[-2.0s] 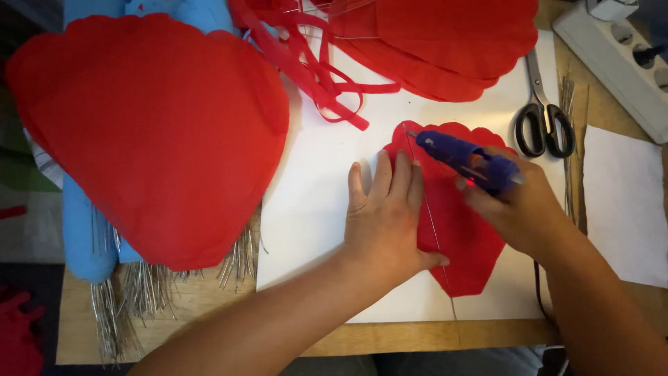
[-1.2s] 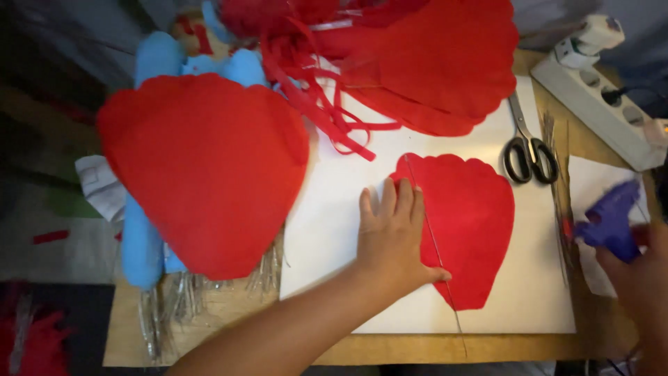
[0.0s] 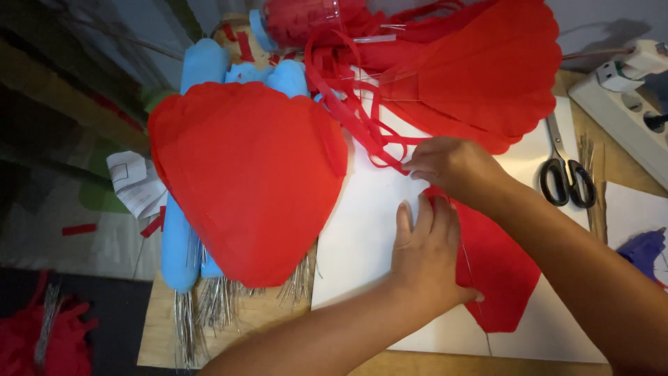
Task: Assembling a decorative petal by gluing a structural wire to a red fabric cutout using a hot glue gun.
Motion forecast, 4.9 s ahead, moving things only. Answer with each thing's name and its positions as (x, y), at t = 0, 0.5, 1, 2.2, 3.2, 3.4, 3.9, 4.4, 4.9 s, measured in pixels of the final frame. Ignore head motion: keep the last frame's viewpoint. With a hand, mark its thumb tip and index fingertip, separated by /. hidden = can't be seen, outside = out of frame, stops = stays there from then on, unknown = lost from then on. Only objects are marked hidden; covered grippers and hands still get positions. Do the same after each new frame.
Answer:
narrow red fabric strip: (395, 162) (408, 141) hidden (519, 315) (473, 255) (467, 243) stops
left hand: (481, 300)/(449, 205) (482, 299)/(453, 213) (482, 296)/(452, 210) (484, 295)/(457, 206) (476, 289)/(453, 212) (465, 283)/(453, 210) (480, 291)/(450, 207) stops
right hand: (423, 174)/(409, 169) (449, 138)/(446, 120) unknown

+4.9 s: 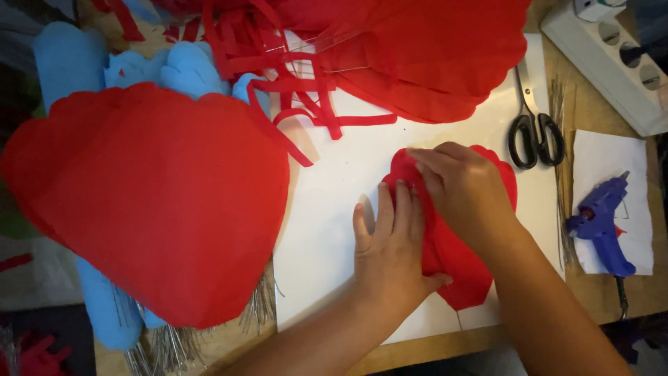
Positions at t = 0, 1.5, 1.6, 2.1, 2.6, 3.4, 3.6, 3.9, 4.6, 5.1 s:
narrow red fabric strip: (433, 226) (434, 228) (434, 229) (435, 229) (430, 230) (430, 230) (430, 230) (424, 230) (433, 241) (395, 126)
left hand: (446, 278)/(414, 194) (449, 282)/(412, 197) (448, 281)/(413, 195) (447, 283)/(413, 194) (446, 284)/(413, 200) (451, 295)/(418, 207) (451, 293)/(418, 209) (448, 295)/(418, 211) (452, 293)/(418, 212) (450, 293)/(416, 204)
right hand: (429, 163)/(411, 154) (438, 164)/(422, 148) (443, 160)/(422, 147) (423, 172)/(409, 141) (447, 163)/(429, 126) (516, 250)/(525, 283) (465, 282)/(472, 270) (433, 249)/(445, 229) (452, 272)/(445, 266) (405, 93)/(395, 113)

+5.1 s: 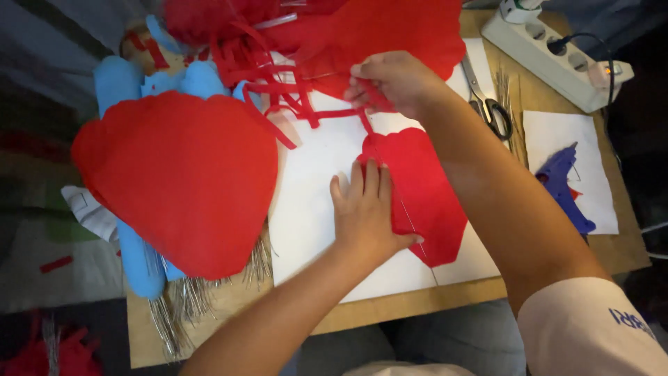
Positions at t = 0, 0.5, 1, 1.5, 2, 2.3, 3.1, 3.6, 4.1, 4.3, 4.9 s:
blue hot glue gun: (559, 183) (559, 183) (559, 183) (559, 183) (553, 182) (584, 177) (438, 158) (426, 158) stops
narrow red fabric strip: (360, 108) (343, 87) stops
right hand: (355, 73)/(351, 89) (386, 102)/(373, 95) (387, 137)/(376, 137) (552, 146)/(554, 130) (553, 208)/(571, 187) (575, 198)/(593, 192) (432, 174)/(429, 189) (424, 178)/(423, 189) (422, 180)/(423, 195) (424, 181)/(425, 195) (426, 183)/(430, 198)

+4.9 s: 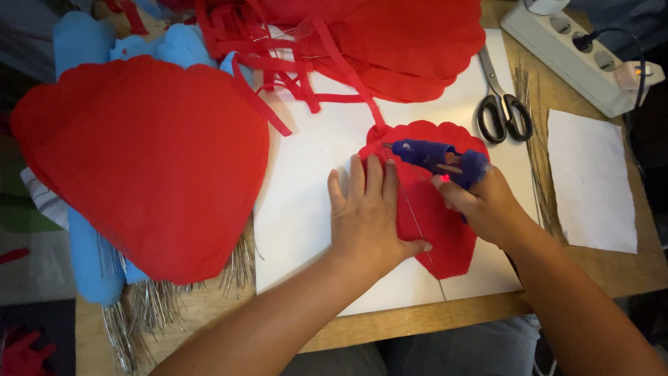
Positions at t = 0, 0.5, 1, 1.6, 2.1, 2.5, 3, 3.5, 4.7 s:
blue hot glue gun: (443, 161) (444, 164) (448, 162) (442, 150) (436, 157) (443, 161) (577, 182) (565, 197) (565, 197)
narrow red fabric strip: (349, 72) (349, 72) (349, 72) (349, 72) (349, 72) (349, 72) (349, 72) (349, 72) (384, 150)
right hand: (439, 186)/(442, 203) (440, 189)/(444, 208) (447, 189)/(455, 210) (432, 173)/(440, 185) (439, 186)/(447, 185) (448, 186)/(450, 181) (565, 205)/(598, 196) (423, 153)/(423, 136) (398, 168)/(396, 149)

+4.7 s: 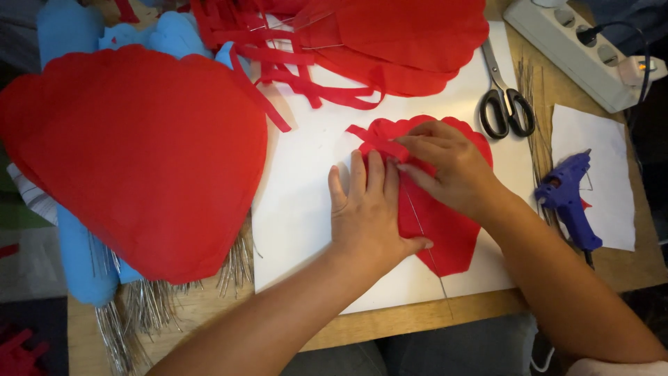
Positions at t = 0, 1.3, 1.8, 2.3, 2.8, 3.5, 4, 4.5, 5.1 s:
narrow red fabric strip: (386, 146) (409, 179) (409, 183) (408, 184) (407, 184) (410, 194) stops
right hand: (400, 165)/(399, 145) (417, 146)/(388, 127) (407, 162)/(390, 146) (404, 149)/(383, 132) (429, 171)/(395, 156) (431, 209)/(436, 206) (403, 144)/(401, 137) (422, 101)/(416, 104) (404, 117)/(404, 116)

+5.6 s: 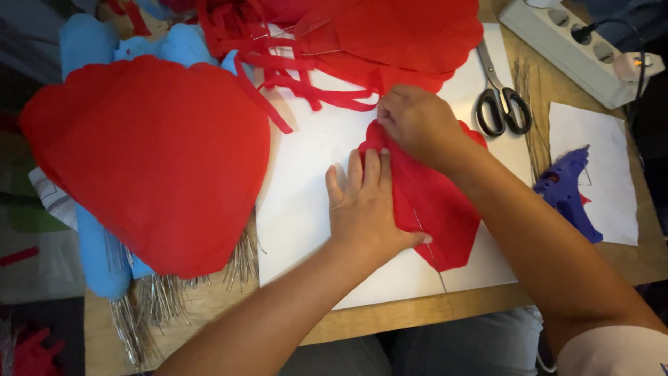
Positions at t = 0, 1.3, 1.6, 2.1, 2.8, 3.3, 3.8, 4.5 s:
narrow red fabric strip: (403, 186) (404, 187) (404, 187) (404, 187) (404, 187) (418, 225) (423, 247) (379, 149)
small red scalloped fabric petal: (429, 188) (429, 188) (429, 188) (429, 188) (429, 188) (439, 211) (440, 230) (448, 243)
thin metal wire: (419, 219) (419, 219) (419, 219) (419, 219) (419, 219) (431, 251) (433, 272) (436, 264)
left hand: (431, 238)/(383, 152) (432, 239)/(384, 151) (431, 239)/(383, 152) (431, 239)/(381, 151) (365, 165)/(375, 146) (384, 198)/(385, 158) (376, 189)/(390, 197) (414, 215)/(410, 217)
right hand: (386, 115)/(387, 117) (438, 73)/(434, 80) (390, 122)/(388, 122) (391, 107)/(395, 98) (448, 223)/(449, 216) (456, 270)/(463, 255) (466, 291)/(469, 286) (378, 126)/(384, 122)

